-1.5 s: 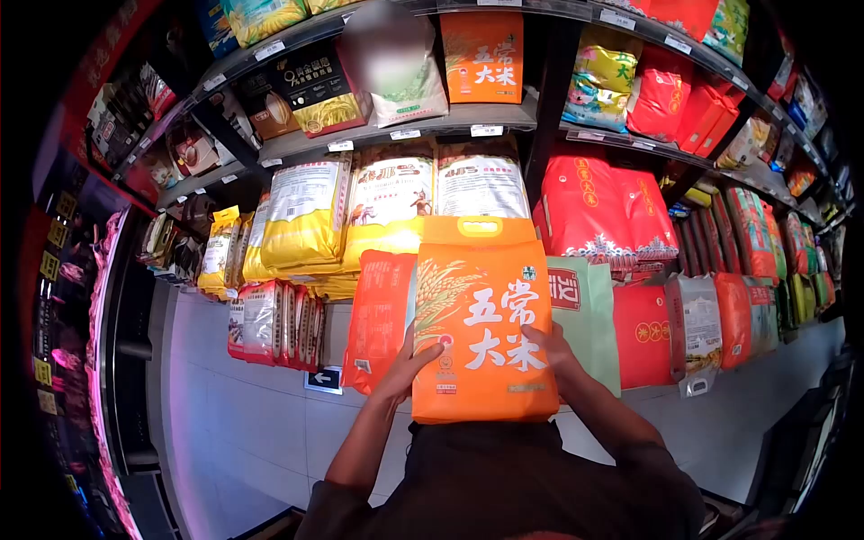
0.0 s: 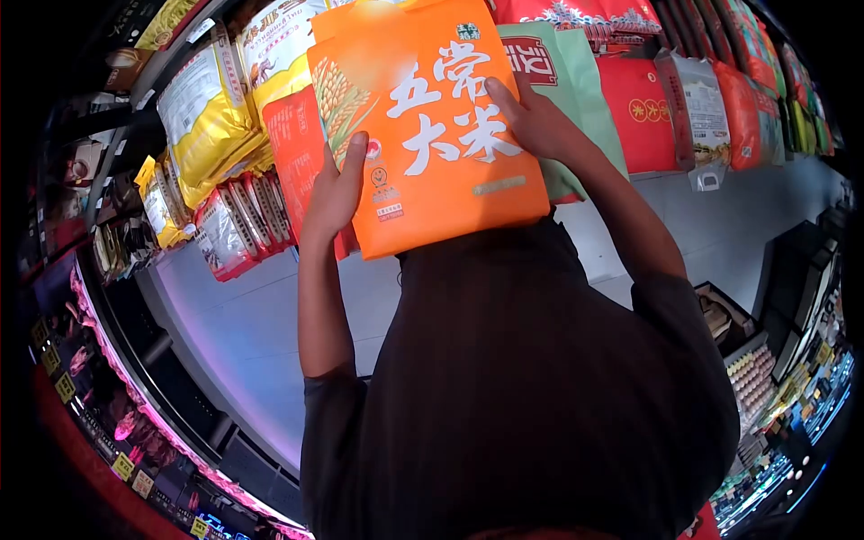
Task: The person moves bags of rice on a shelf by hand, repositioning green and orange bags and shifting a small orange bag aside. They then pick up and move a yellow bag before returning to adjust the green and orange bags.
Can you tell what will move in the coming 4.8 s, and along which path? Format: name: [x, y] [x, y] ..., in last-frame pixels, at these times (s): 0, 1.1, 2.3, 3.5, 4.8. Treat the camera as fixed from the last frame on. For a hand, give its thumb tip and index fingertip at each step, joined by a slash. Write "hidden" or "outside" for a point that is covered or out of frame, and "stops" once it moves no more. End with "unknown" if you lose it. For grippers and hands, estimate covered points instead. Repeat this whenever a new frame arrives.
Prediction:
orange rice bag with white characters: [429, 128] [425, 123] [422, 111] [426, 125] [426, 156]
left hand: [361, 134]/[345, 134] [345, 124]/[321, 103] [335, 146]/[335, 125] [348, 196]/[363, 182] [364, 241]/[379, 255]
right hand: [492, 83]/[509, 84] [496, 85]/[491, 56] [505, 102]/[502, 79] [529, 150]/[515, 142] [549, 183]/[546, 210]

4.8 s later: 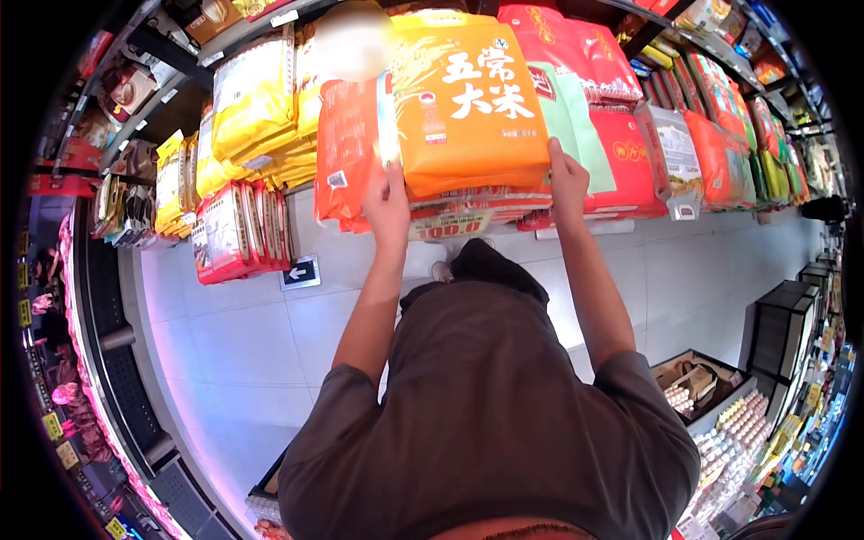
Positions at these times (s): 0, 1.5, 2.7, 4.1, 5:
orange rice bag with white characters: [466, 101] [466, 111] outside outside outside
left hand: [397, 164]/[403, 188] [407, 171]/[420, 183] [406, 1]/[402, 16] outside [327, 27]/[308, 21]
right hand: [554, 140]/[551, 169] [530, 96]/[542, 79] outside outside outside

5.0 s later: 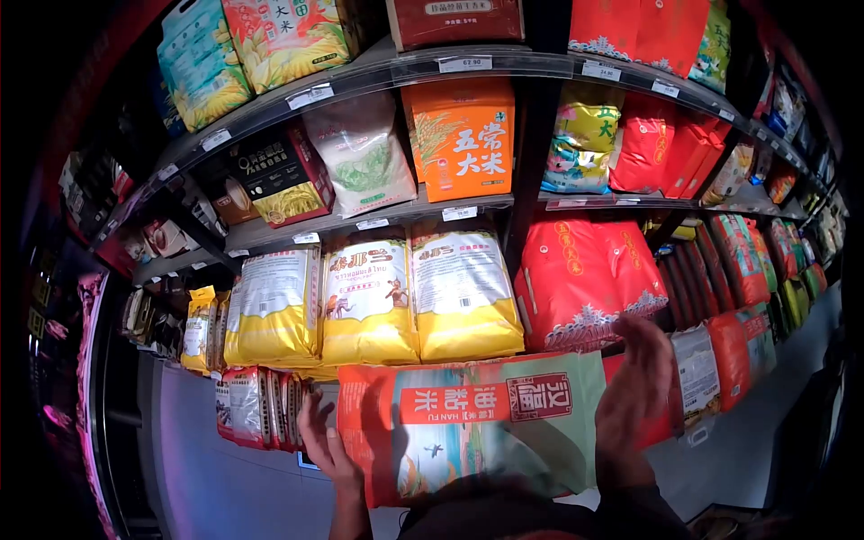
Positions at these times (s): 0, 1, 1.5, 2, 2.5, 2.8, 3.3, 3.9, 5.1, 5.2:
silver and gold rice bag: [695, 374] [695, 374] [695, 374] [695, 374] [695, 374] [695, 374] [695, 374] [688, 382] [713, 386] [708, 387]

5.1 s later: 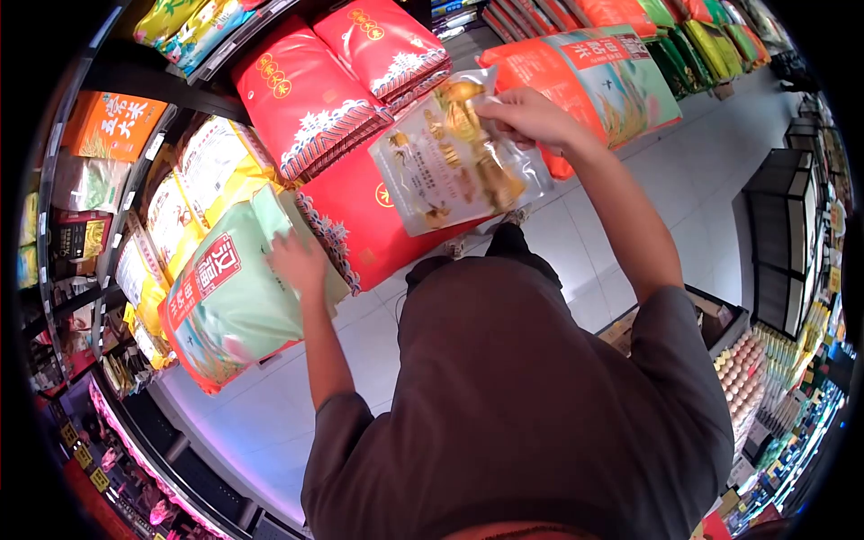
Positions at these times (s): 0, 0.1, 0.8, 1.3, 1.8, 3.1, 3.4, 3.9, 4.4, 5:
left hand: [312, 237]/[290, 225] [341, 223]/[327, 211] [400, 202]/[403, 210] [400, 192]/[396, 186] [401, 206]/[415, 208] [476, 272]/[473, 272] [563, 205]/[559, 206] [599, 122]/[591, 94] [624, 74]/[608, 47] [654, 62]/[646, 42]
right hand: [484, 101]/[497, 115] [498, 99]/[505, 112] [494, 131]/[503, 108] [527, 219]/[529, 185] [519, 217]/[529, 188] [599, 249]/[595, 247] [623, 305]/[619, 308] [648, 246]/[644, 247] [669, 181]/[664, 182] [673, 157]/[670, 159]

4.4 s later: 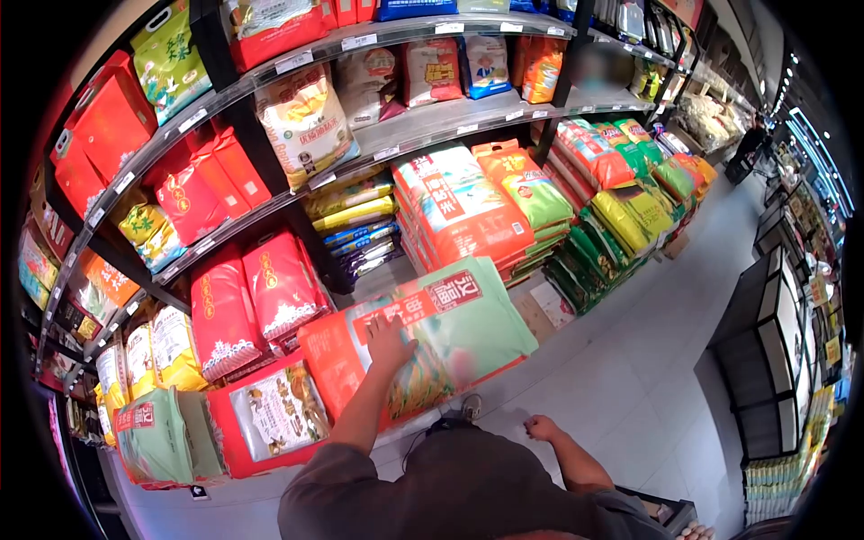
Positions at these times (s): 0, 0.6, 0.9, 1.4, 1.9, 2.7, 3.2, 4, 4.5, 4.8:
left hand: [413, 338]/[395, 312] [475, 303]/[467, 280] [481, 305]/[472, 285] [493, 300]/[475, 282] [505, 293]/[479, 277] [501, 294]/[477, 277] [500, 291]/[478, 275] [461, 231]/[442, 231] [488, 218]/[467, 212] [492, 214]/[472, 209]
right hand: [526, 423]/[524, 423] [538, 393]/[539, 393] [537, 366]/[535, 366] [610, 386]/[607, 390] [625, 371]/[623, 376] [625, 361]/[623, 365] [618, 278]/[616, 281] [620, 221]/[621, 225] [613, 206]/[612, 210] [585, 207]/[583, 209]

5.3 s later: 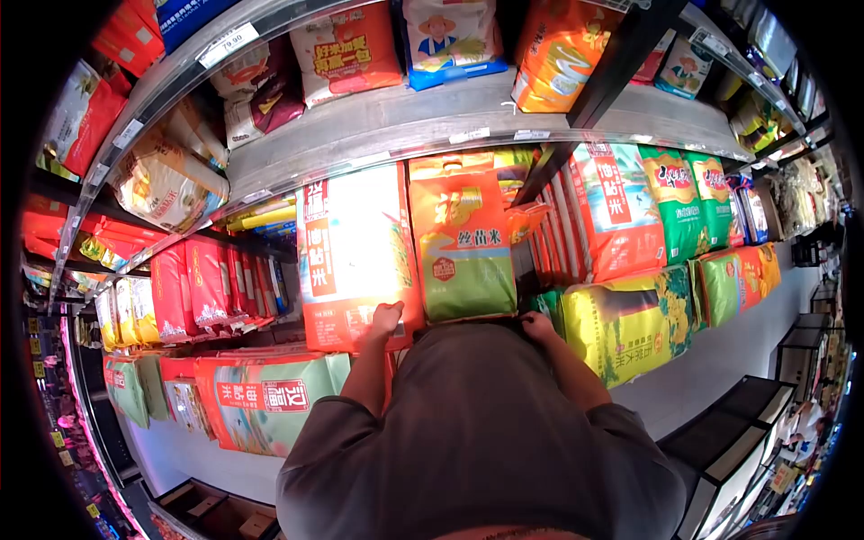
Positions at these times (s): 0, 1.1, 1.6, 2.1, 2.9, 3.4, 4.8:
left hand: [401, 301]/[397, 315] [403, 302]/[407, 315] [403, 302]/[408, 314] [404, 281]/[398, 300] [398, 261]/[392, 283] stops
right hand: [522, 319]/[522, 314] [519, 316]/[520, 314] [520, 317]/[520, 315] [505, 194]/[507, 194] [479, 130]/[480, 126] [475, 131]/[477, 129] [455, 135]/[464, 128]

